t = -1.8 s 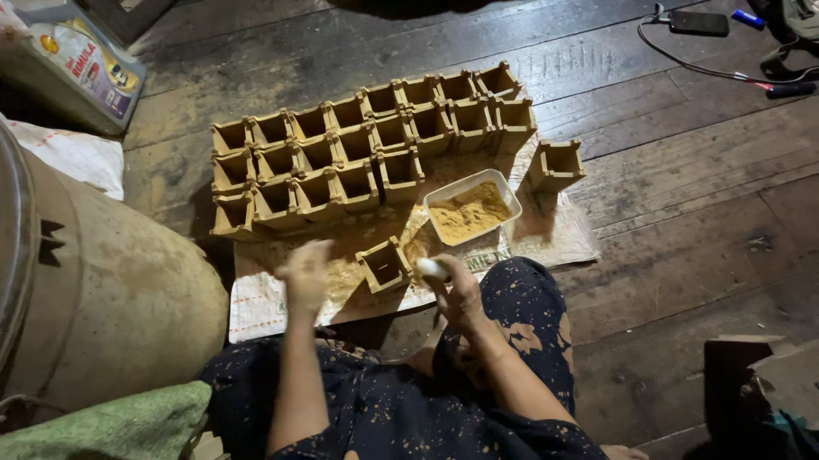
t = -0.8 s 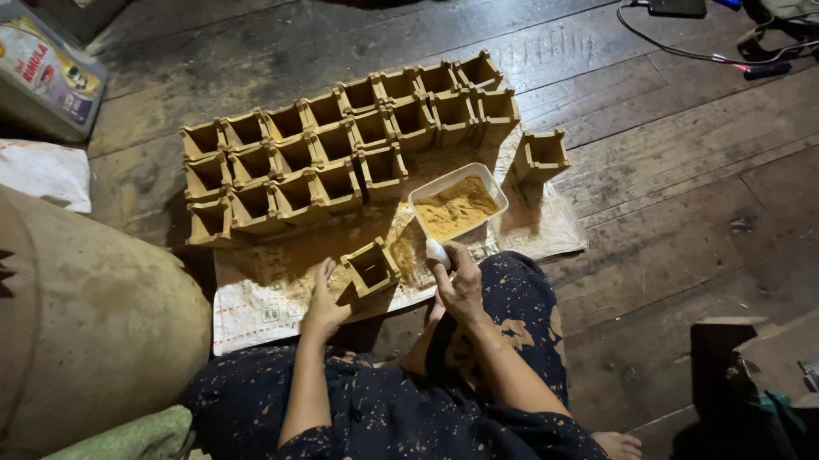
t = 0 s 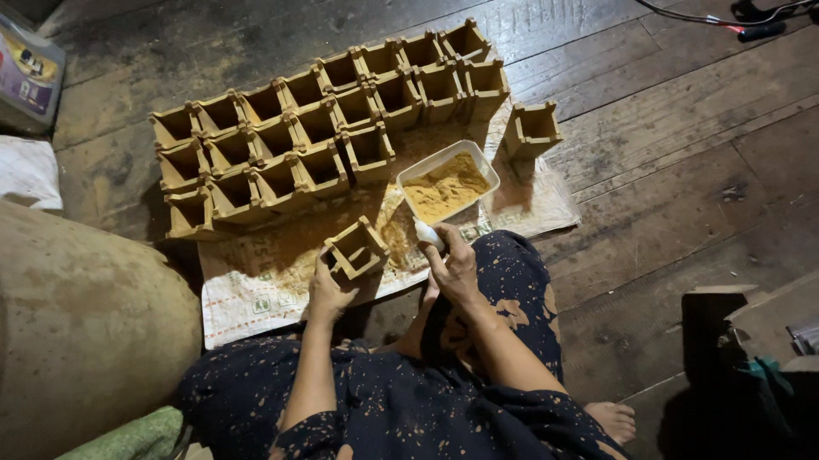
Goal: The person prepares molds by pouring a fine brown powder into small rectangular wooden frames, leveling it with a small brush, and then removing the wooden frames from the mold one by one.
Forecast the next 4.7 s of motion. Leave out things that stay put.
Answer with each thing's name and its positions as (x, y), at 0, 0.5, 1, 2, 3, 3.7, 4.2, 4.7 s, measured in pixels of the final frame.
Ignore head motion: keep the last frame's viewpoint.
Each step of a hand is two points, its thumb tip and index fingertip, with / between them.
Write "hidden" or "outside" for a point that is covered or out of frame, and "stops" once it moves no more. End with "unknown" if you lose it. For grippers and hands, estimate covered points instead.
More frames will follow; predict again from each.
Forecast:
left hand: (362, 282)/(333, 244) (352, 286)/(334, 262) (352, 294)/(337, 271) (346, 295)/(332, 270) (350, 297)/(327, 260) (350, 295)/(331, 266) (351, 296)/(328, 258) (351, 296)/(334, 269)

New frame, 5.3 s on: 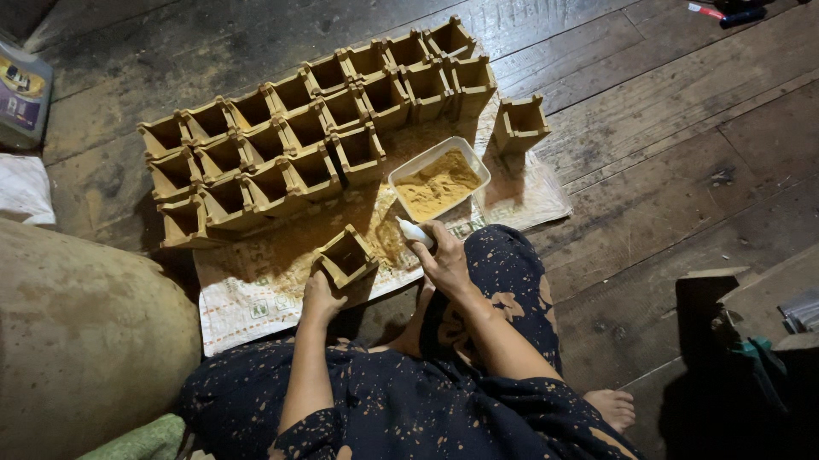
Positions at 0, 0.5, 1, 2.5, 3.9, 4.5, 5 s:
rectangular wooden frame box: (347, 257) (347, 256) (346, 256) (360, 241) (370, 249) (377, 250) (376, 251)
small white glue bottle: (415, 233) (412, 233) (410, 233) (398, 253) (403, 237) (401, 236) (409, 234)
left hand: (348, 296)/(328, 276) (346, 297)/(326, 270) (345, 301)/(320, 273) (358, 285)/(326, 246) (341, 284)/(335, 240) (345, 285)/(343, 241) (343, 285)/(344, 240)
right hand: (413, 242)/(418, 228) (411, 242)/(415, 227) (407, 240)/(413, 226) (405, 257)/(400, 249) (408, 240)/(409, 233) (407, 240)/(405, 233) (416, 236)/(416, 230)

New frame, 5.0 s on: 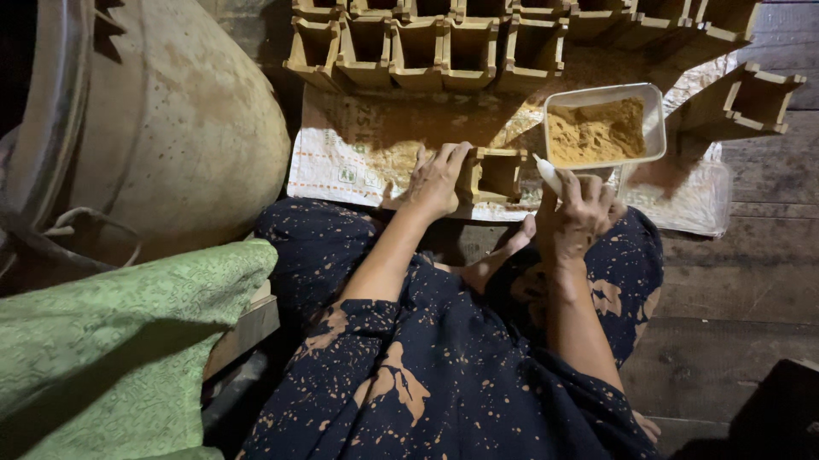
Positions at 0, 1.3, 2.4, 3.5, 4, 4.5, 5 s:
rectangular wooden frame box: (495, 175) (503, 183) (501, 180) (502, 164) (494, 155) (417, 118) (636, 3)
small white glue bottle: (549, 175) (522, 179) (528, 181) (512, 202) (551, 184) (590, 177) (614, 173)
left hand: (444, 192)/(469, 147) (453, 195)/(479, 154) (451, 193)/(476, 149) (453, 188)/(468, 141) (451, 192)/(461, 132) (421, 158)/(376, 122) (627, 57)/outside
right hand: (555, 181)/(561, 175) (527, 182)/(534, 175) (535, 183)/(542, 178) (522, 200)/(525, 198) (553, 192)/(563, 181) (577, 182)/(601, 167) (604, 176)/(629, 163)

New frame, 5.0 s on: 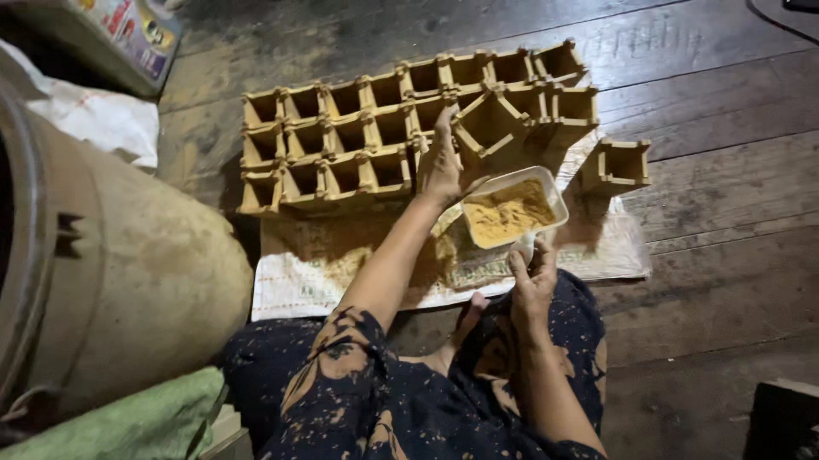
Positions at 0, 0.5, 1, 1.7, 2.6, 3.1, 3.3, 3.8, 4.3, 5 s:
rectangular wooden frame box: (488, 128) (492, 153) (480, 142) (500, 137) (499, 128) (481, 143) stops
rectangular wooden frame box: (616, 166) (616, 166) (616, 166) (616, 166) (616, 166) (616, 166) (616, 166) (619, 167) (624, 146) (375, 242)
small white glue bottle: (523, 248) (525, 247) (524, 246) (520, 243) (520, 244) (520, 245) (547, 242) (618, 278) (612, 278) (590, 255)
left hand: (494, 164)/(455, 108) (473, 155)/(487, 147) (480, 156)/(454, 134) (497, 168)/(490, 106) (487, 154)/(488, 124) (482, 165)/(474, 143) (496, 158)/(488, 132) (617, 180)/(633, 146) (617, 163)/(629, 156) (361, 237)/(363, 238)
right hand: (516, 253)/(533, 237) (519, 251)/(535, 237) (517, 251)/(534, 235) (514, 248)/(529, 232) (513, 248)/(527, 233) (514, 249)/(531, 233) (536, 244)/(554, 233) (610, 274)/(635, 272) (601, 276)/(623, 271) (588, 258)/(601, 252)

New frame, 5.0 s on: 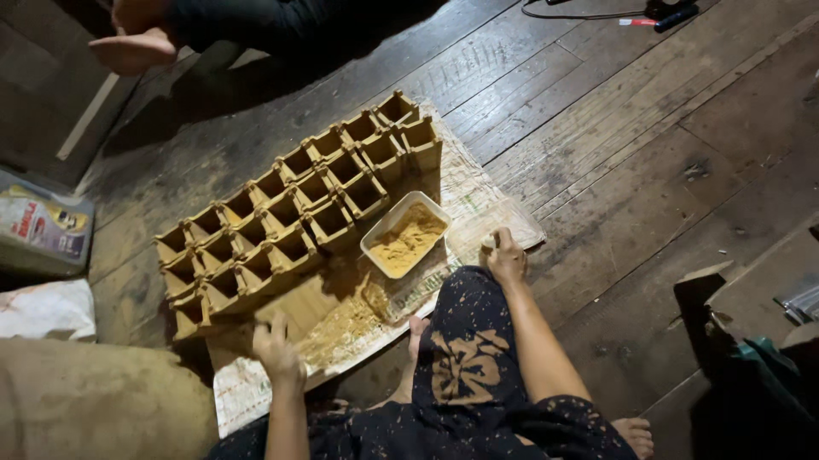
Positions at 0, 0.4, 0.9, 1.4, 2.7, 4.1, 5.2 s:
rectangular wooden frame box: (294, 310) (292, 361) (288, 373) (259, 373) (304, 354) (327, 334) (327, 335)
left hand: (278, 311)/(280, 312) (277, 367)/(270, 392) (276, 376)/(268, 398) (252, 375)/(256, 374) (299, 357)/(285, 346) (328, 338)/(313, 337) (330, 340)/(317, 339)
right hand: (488, 246)/(495, 237) (481, 240)/(488, 232) (491, 253)/(499, 235) (390, 314)/(377, 282) (364, 306)/(366, 305) (395, 255)/(397, 253) (360, 306)/(363, 307)

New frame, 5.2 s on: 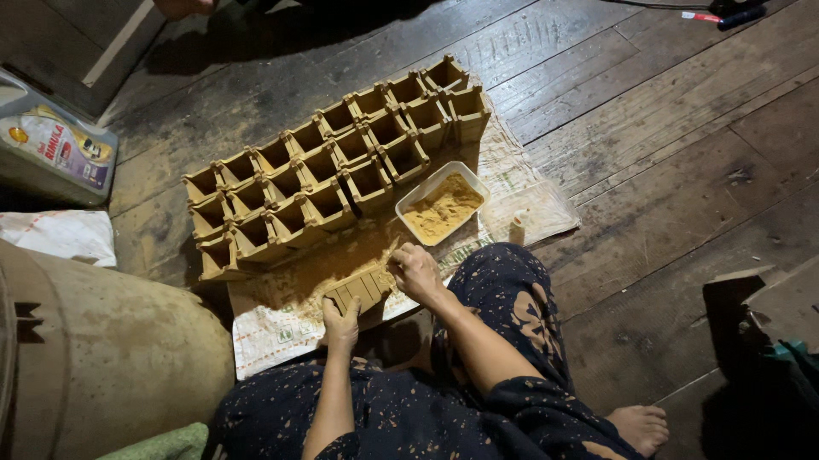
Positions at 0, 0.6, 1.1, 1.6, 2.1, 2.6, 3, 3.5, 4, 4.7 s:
left hand: (357, 298)/(344, 295) (360, 296)/(346, 291) (360, 299)/(346, 293) (362, 295)/(344, 292) (364, 302)/(346, 294) (370, 301)/(347, 292) (365, 304)/(349, 298) (361, 303)/(345, 297) (369, 311)/(350, 306) (363, 310)/(348, 307)
right hand: (392, 267)/(395, 268) (383, 274)/(384, 274) (384, 274)/(383, 270) (391, 262)/(393, 257) (364, 276)/(368, 270) (364, 277)/(369, 267) (362, 280)/(369, 267) (350, 277)/(357, 272) (435, 220)/(442, 219) (342, 282)/(349, 268)

